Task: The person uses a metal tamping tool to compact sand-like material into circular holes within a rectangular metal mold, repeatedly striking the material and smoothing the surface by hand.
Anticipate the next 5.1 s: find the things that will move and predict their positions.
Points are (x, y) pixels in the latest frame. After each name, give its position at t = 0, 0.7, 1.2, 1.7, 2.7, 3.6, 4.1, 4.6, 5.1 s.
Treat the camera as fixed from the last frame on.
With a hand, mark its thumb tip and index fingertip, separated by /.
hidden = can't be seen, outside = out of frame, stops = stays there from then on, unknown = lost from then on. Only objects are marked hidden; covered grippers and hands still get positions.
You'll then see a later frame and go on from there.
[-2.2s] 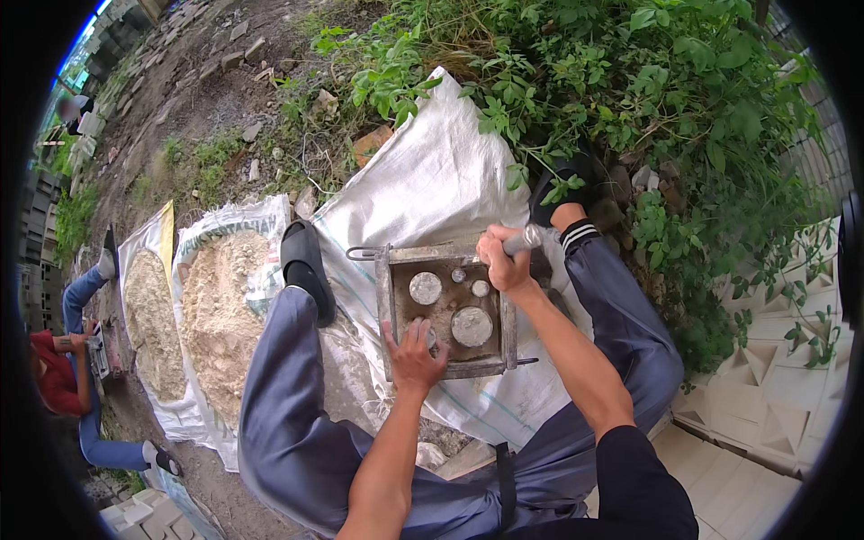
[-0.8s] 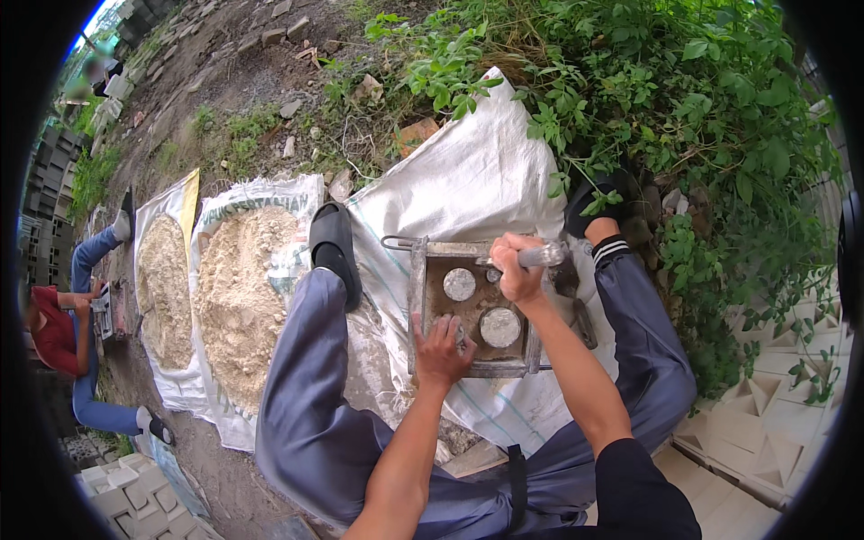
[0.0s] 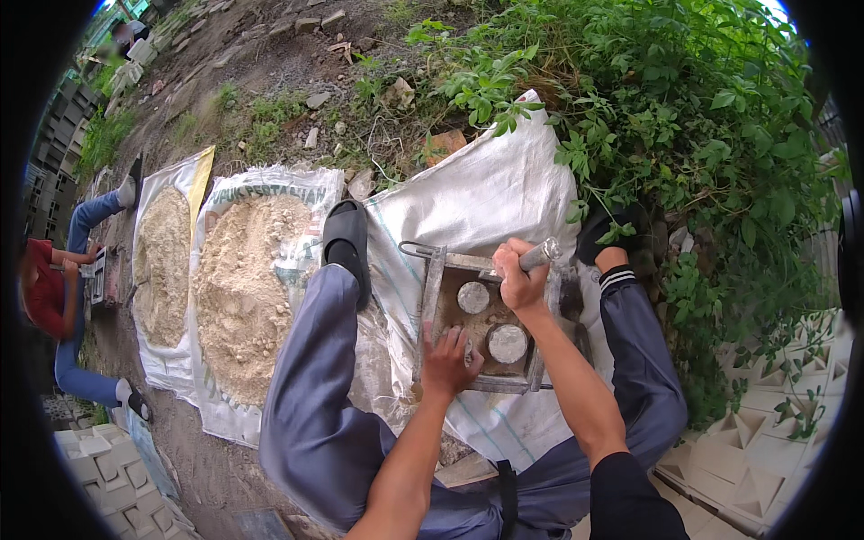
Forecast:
metal tamping tool with rod handle: (522, 263) (498, 270) (543, 260) (564, 292) (611, 350) (620, 344) (615, 339) (628, 343) (651, 351)
left hand: (473, 352)/(466, 332) (478, 349)/(473, 313) (474, 350)/(470, 313) (475, 348)/(469, 318) (464, 329)/(452, 324) (517, 306)/(510, 279) (480, 314)/(474, 299) (501, 329)/(499, 301) (515, 348)/(518, 336)
right hand: (504, 253)/(510, 274) (476, 255)/(481, 271) (522, 252)/(527, 274) (554, 274)/(555, 291) (614, 331)/(614, 354) (624, 326)/(620, 346) (620, 322)/(617, 343) (635, 327)/(630, 349) (663, 339)/(655, 356)

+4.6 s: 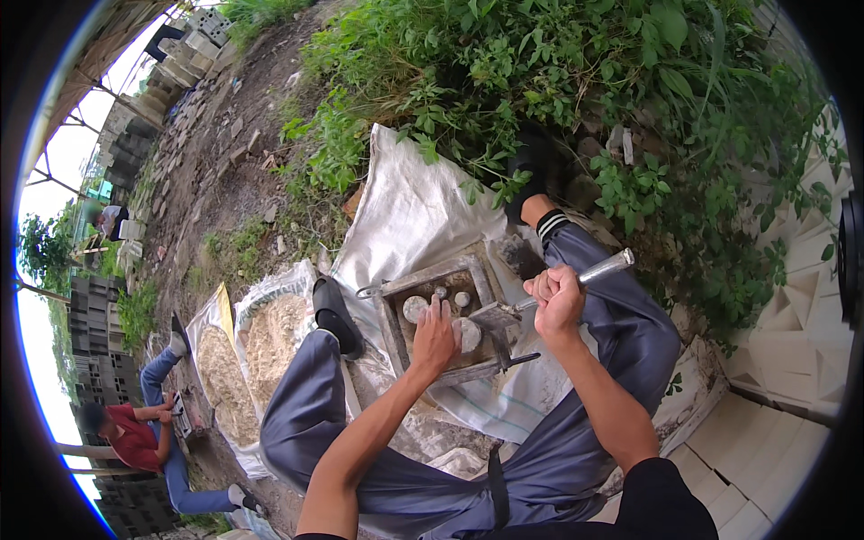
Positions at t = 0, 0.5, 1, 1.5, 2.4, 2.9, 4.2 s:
metal tamping tool with rod handle: (555, 289) (575, 287) (555, 291) (547, 297) (486, 321) (517, 302) (460, 265)
left hand: (461, 326)/(448, 304) (488, 336)/(486, 324) (460, 351)/(443, 336) (498, 370)/(487, 352) (443, 369)/(419, 363) (424, 345)/(416, 326) (450, 352)/(426, 324)
right hand: (553, 270)/(562, 293) (581, 269)/(586, 289) (553, 275)/(564, 294) (544, 278)/(555, 297) (467, 314)/(485, 330) (508, 283)/(522, 303) (444, 258)/(458, 272)

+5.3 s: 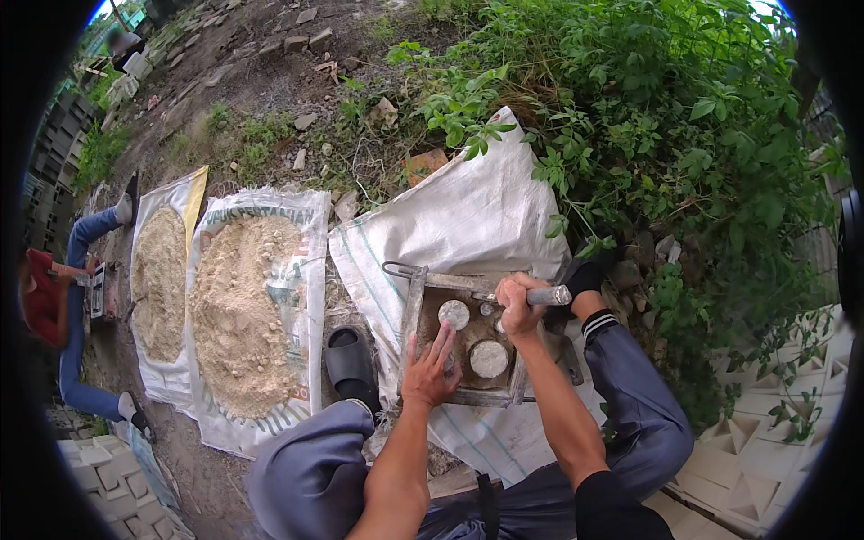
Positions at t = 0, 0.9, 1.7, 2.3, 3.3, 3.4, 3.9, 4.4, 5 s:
metal tamping tool with rod handle: (522, 297) (470, 292) (515, 294) (543, 303) (567, 304) (558, 287) (553, 301) (545, 306) (528, 308)
right hand: (511, 283)/(508, 302) (446, 275)/(456, 289) (498, 283)/(502, 297) (532, 293)/(533, 305) (562, 272)/(556, 300) (555, 256)/(553, 283) (554, 274)/(556, 303) (537, 283)/(535, 310) (522, 283)/(516, 309)

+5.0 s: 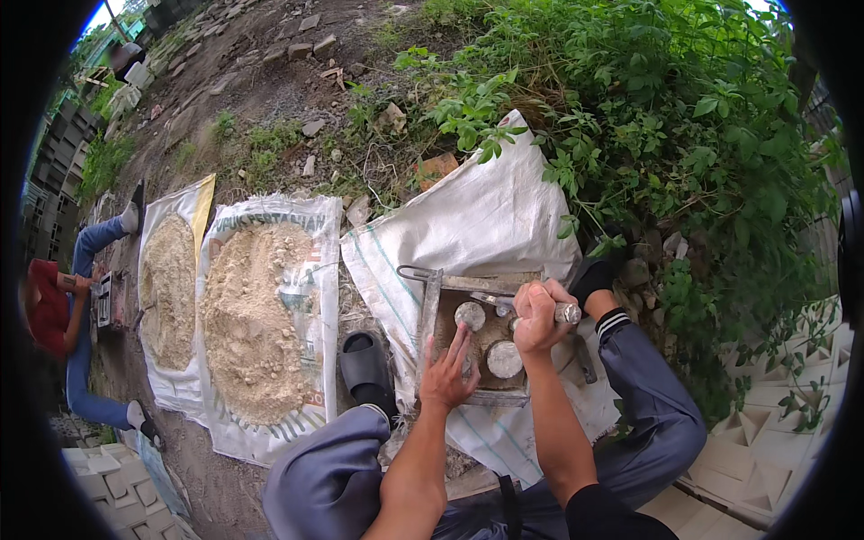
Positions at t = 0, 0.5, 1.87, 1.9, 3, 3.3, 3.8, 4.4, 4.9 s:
metal tamping tool with rod handle: (539, 308) (510, 293) (573, 299) (571, 294) (553, 298) (539, 308) (520, 294) (491, 285) (497, 284)
right hand: (532, 285)/(527, 309) (495, 273)/(503, 298) (567, 278)/(565, 301) (557, 277)/(557, 298) (542, 281)/(540, 298) (536, 286)/(533, 304) (503, 271)/(508, 295) (469, 271)/(474, 291) (477, 275)/(488, 294)

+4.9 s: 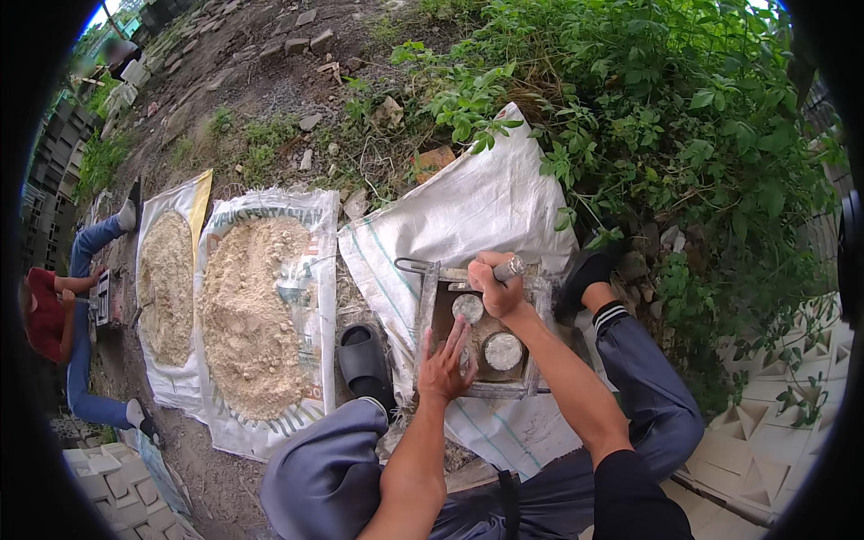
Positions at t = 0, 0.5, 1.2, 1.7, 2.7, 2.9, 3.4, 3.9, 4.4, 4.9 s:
metal tamping tool with rod handle: (494, 274) (580, 306) (549, 289) (565, 291) (568, 286) (570, 284) (577, 314) (570, 336) (554, 338) (572, 299)
right hand: (474, 265)/(485, 284) (575, 286)/(573, 308) (534, 272)/(543, 292) (563, 265)/(556, 289) (563, 254)/(556, 280) (572, 263)/(560, 286) (587, 285)/(571, 299) (578, 304)/(562, 324) (556, 313)/(549, 333) (571, 269)/(565, 287)

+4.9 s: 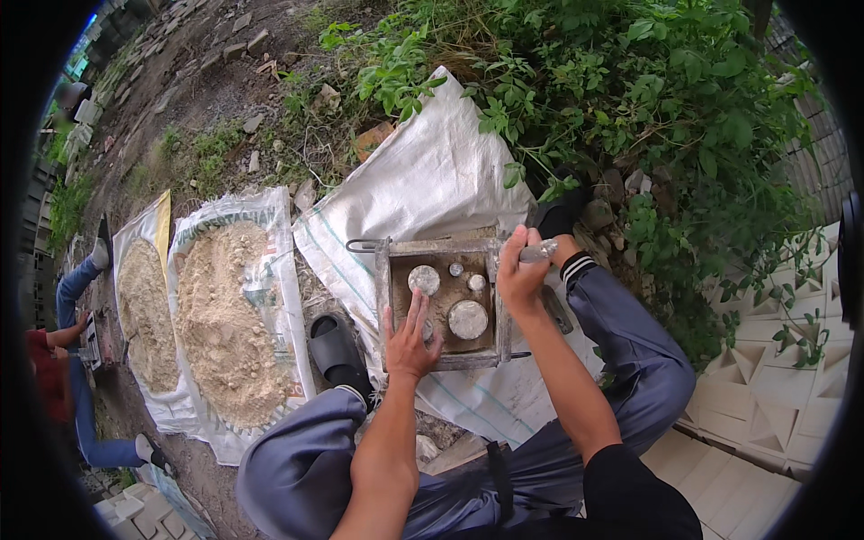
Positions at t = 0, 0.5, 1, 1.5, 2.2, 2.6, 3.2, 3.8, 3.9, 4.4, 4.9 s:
metal tamping tool with rod handle: (521, 258) (541, 256) (508, 285) (528, 320) (533, 359) (528, 372) (536, 365) (534, 317) (524, 298) (531, 282) (525, 253)
right hand: (515, 226)/(512, 246) (539, 226)/(528, 246) (493, 262)/(496, 281) (524, 292)/(519, 313) (533, 330)/(526, 353) (528, 338)/(519, 357) (543, 342)/(529, 357) (535, 288)/(522, 308) (525, 273)/(517, 293) (523, 252)/(518, 270) (517, 228)/(513, 250)

